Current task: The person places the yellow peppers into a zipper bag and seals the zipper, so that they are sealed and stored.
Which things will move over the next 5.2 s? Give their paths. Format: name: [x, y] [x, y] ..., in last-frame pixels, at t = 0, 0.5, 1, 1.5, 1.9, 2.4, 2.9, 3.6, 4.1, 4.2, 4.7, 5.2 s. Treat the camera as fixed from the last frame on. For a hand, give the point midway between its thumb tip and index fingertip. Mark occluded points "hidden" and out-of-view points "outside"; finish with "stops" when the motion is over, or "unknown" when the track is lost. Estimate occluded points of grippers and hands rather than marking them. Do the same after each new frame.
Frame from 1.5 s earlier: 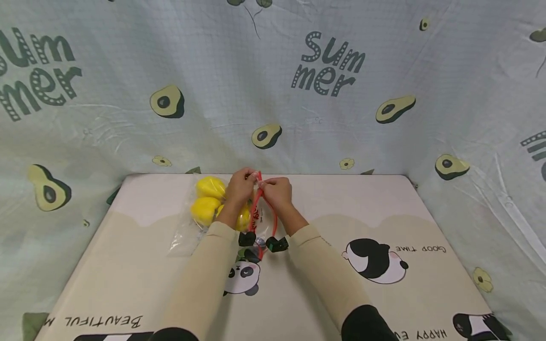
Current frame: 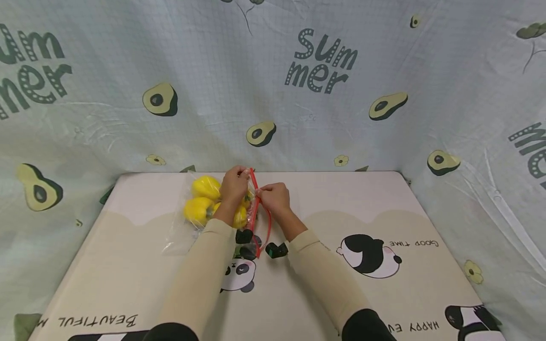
right hand: [253, 191] [254, 194] [254, 195] [257, 196] [258, 196] [258, 198] [258, 202] [259, 206] [260, 210] [260, 211] [260, 215] [261, 218]

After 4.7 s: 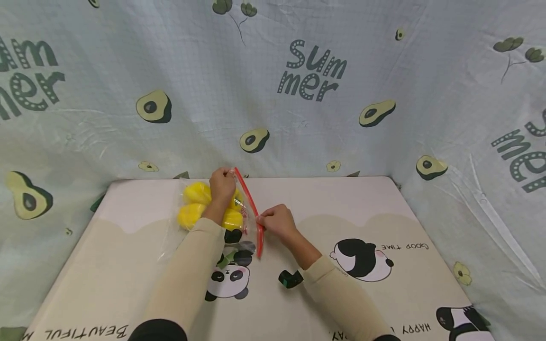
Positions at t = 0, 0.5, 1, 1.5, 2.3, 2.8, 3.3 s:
left hand: [230, 171] [229, 171] [230, 171] [229, 171] [232, 169] [241, 170] [252, 170]
right hand: [254, 220] [255, 223] [257, 226] [260, 231] [266, 242] [268, 251] [263, 261]

